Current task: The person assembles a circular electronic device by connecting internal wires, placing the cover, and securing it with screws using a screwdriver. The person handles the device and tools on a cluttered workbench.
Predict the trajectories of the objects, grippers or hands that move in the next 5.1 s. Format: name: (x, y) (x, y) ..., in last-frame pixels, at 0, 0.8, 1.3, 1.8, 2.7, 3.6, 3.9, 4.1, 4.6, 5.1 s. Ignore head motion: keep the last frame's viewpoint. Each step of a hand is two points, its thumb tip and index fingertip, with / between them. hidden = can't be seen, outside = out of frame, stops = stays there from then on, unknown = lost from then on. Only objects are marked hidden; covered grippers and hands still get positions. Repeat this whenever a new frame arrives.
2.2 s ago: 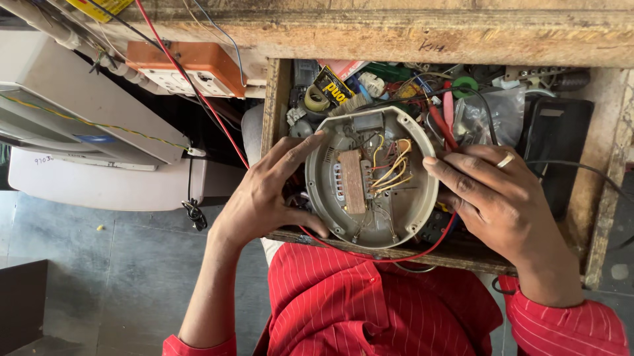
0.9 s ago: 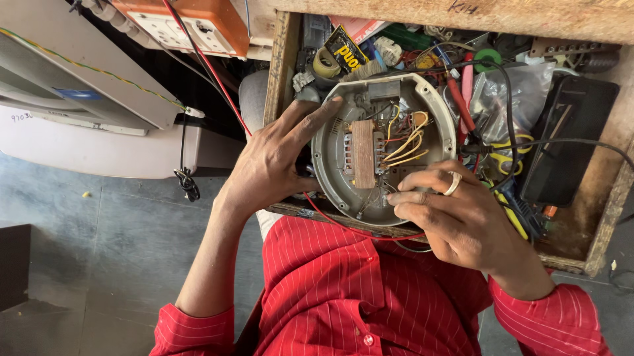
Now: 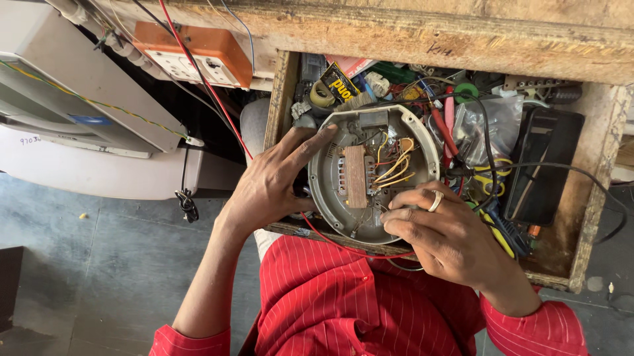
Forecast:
right hand: (404, 226)/(388, 225) (414, 155)/(381, 129) (405, 162)/(378, 130) (397, 166)/(376, 128) (393, 172)/(381, 155) (363, 227)/(344, 164) (386, 229)/(362, 209) (384, 257)/(357, 229) (389, 243)/(373, 226) (419, 214)/(418, 209)

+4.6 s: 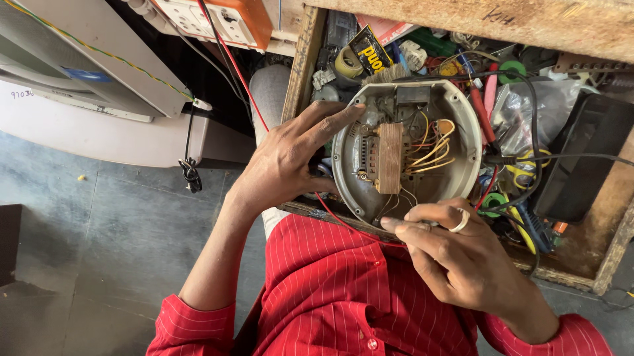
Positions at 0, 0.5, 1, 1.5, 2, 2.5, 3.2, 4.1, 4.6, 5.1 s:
round grey device base with transformer: (406, 156) (403, 157) (400, 160) (400, 163) (400, 158) (396, 164) (395, 168) stops
domed grey device cover: hidden hidden hidden outside outside outside (401, 71) outside (410, 152) (419, 158)
left hand: (340, 193)/(361, 103) (336, 193)/(357, 105) (334, 193)/(351, 111) (342, 185)/(359, 106) (339, 182)/(359, 104) (323, 185)/(349, 105) (305, 96)/(307, 63) (323, 61)/(335, 19) (303, 71)/(335, 69) (333, 90)/(334, 92)
right hand: (410, 239)/(397, 222) (447, 212)/(450, 207) (426, 241)/(443, 203) (503, 25)/outside outside unknown

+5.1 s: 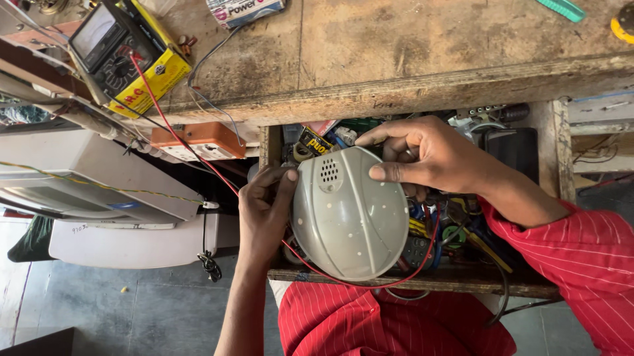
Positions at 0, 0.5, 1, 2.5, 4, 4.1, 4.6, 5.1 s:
round grey device base with transformer: (351, 222) (347, 220) (346, 221) (349, 214) (373, 175) (377, 173) (382, 157) (389, 119)
domed grey device cover: (350, 214) (352, 214) (353, 213) (361, 208) (370, 222) (370, 222) (385, 199) (407, 131)
left hand: (292, 174)/(296, 174) (292, 178)/(293, 180) (289, 178)/(291, 183) (301, 200)/(292, 168) (399, 246)/(331, 169) (400, 244)/(333, 166) (405, 256)/(334, 139) (435, 220)/(340, 132)
right hand: (374, 175)/(357, 146) (368, 186)/(358, 153) (366, 174)/(347, 150) (362, 201)/(357, 167) (440, 202)/(400, 131) (444, 201)/(399, 134) (459, 163)/(417, 111) (492, 102)/(429, 83)

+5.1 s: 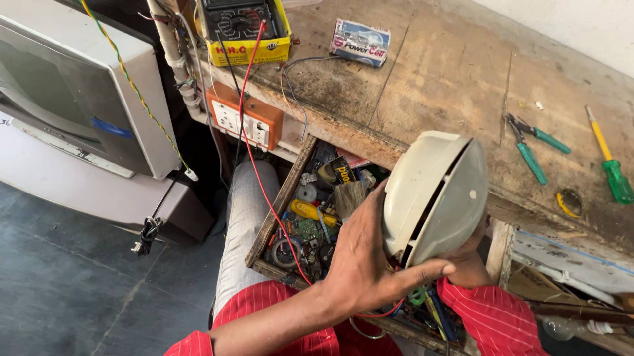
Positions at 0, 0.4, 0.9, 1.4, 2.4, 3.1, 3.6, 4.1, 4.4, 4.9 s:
round grey device base with transformer: (416, 190) (403, 188) (366, 166) (359, 146) (340, 219) (331, 233) (340, 232) stops
domed grey device cover: (456, 206) (438, 199) (407, 191) (390, 190) hidden hidden hidden hidden hidden hidden
Power Cell battery box with wire: (360, 43) (360, 43) (360, 43) (360, 43) (360, 43) (360, 43) (360, 43) (371, 0) outside (400, 15)
left hand: (446, 276)/(389, 181) (419, 243)/(389, 181) (391, 220)/(363, 168) (386, 235)/(396, 179) (276, 225)/(305, 197) (325, 227)/(324, 187) (331, 226)/(320, 183) (336, 228)/(325, 186) (338, 228)/(320, 184) (337, 228)/(320, 185)
right hand: (476, 214)/(432, 179) (477, 201)/(437, 171) (457, 214)/(415, 178) (414, 228)/(411, 181) (389, 244)/(388, 177) (371, 253)/(371, 190) (407, 138)/(412, 103) (381, 27)/(387, 10) (427, 11)/(444, 10) (380, 72)/(384, 68)

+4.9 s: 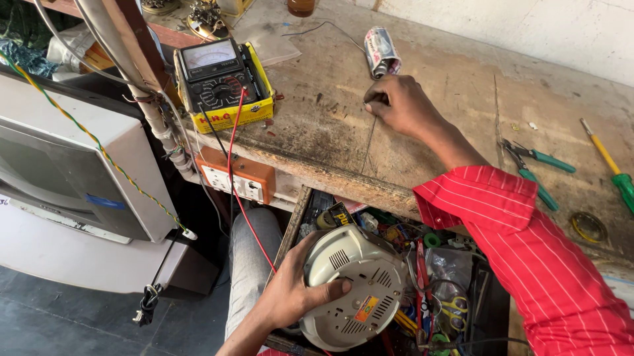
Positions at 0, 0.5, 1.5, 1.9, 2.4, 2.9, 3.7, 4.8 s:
round grey device base with transformer: (354, 288) (354, 294) (356, 291) (356, 292) (355, 292) (356, 293) (357, 293) (334, 291)
small metal screws: (367, 106) (364, 136) (355, 227) (354, 232) (350, 231) (349, 235) (380, 221) hidden
left hand: (345, 287)/(323, 234) (346, 283)/(334, 238) (348, 283)/(337, 237) (349, 284)/(344, 241) (351, 284)/(344, 245) (351, 285)/(345, 246) (349, 288)/(329, 236) (320, 275)/(321, 236)
right hand: (368, 110)/(372, 106) (391, 111)/(391, 111) (357, 222)/(354, 227) (356, 230)/(353, 233) (349, 233)/(349, 233) (351, 238)/(352, 236) (383, 218)/(378, 222) (450, 293)/(450, 288)

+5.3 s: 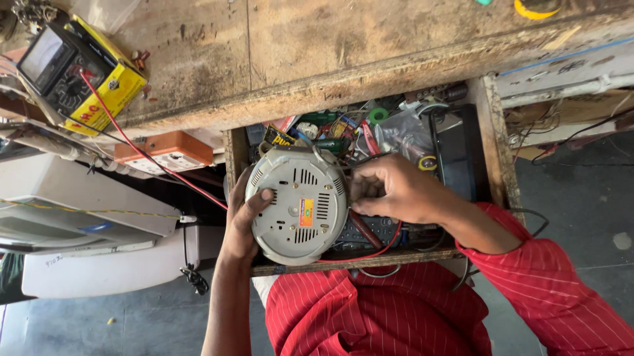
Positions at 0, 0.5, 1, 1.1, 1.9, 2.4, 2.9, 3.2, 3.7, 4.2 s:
round grey device base with transformer: (297, 207) (297, 207) (296, 203) (296, 201) (295, 198) (295, 198) (296, 198) (294, 196) stops
yellow screwdriver: (371, 205) (371, 205) (371, 205) (371, 205) (371, 205) (371, 201) (400, 204) (456, 177) (359, 149) (346, 159)
left hand: (266, 196)/(271, 164) (266, 197)/(273, 165) (264, 190)/(269, 165) (261, 188)/(265, 168) (262, 194)/(267, 173) (263, 190)/(268, 169) (257, 188)/(268, 168) (254, 186)/(264, 168) (252, 181)/(266, 166) (249, 182)/(264, 169)
right hand: (357, 211)/(358, 204) (354, 207)/(357, 201) (347, 198)/(350, 194) (347, 192)/(349, 188) (426, 188)/(415, 178) (386, 217)/(382, 198) (412, 215)/(409, 193) (469, 194)/(480, 160) (356, 159)/(338, 123) (343, 168)/(321, 134)

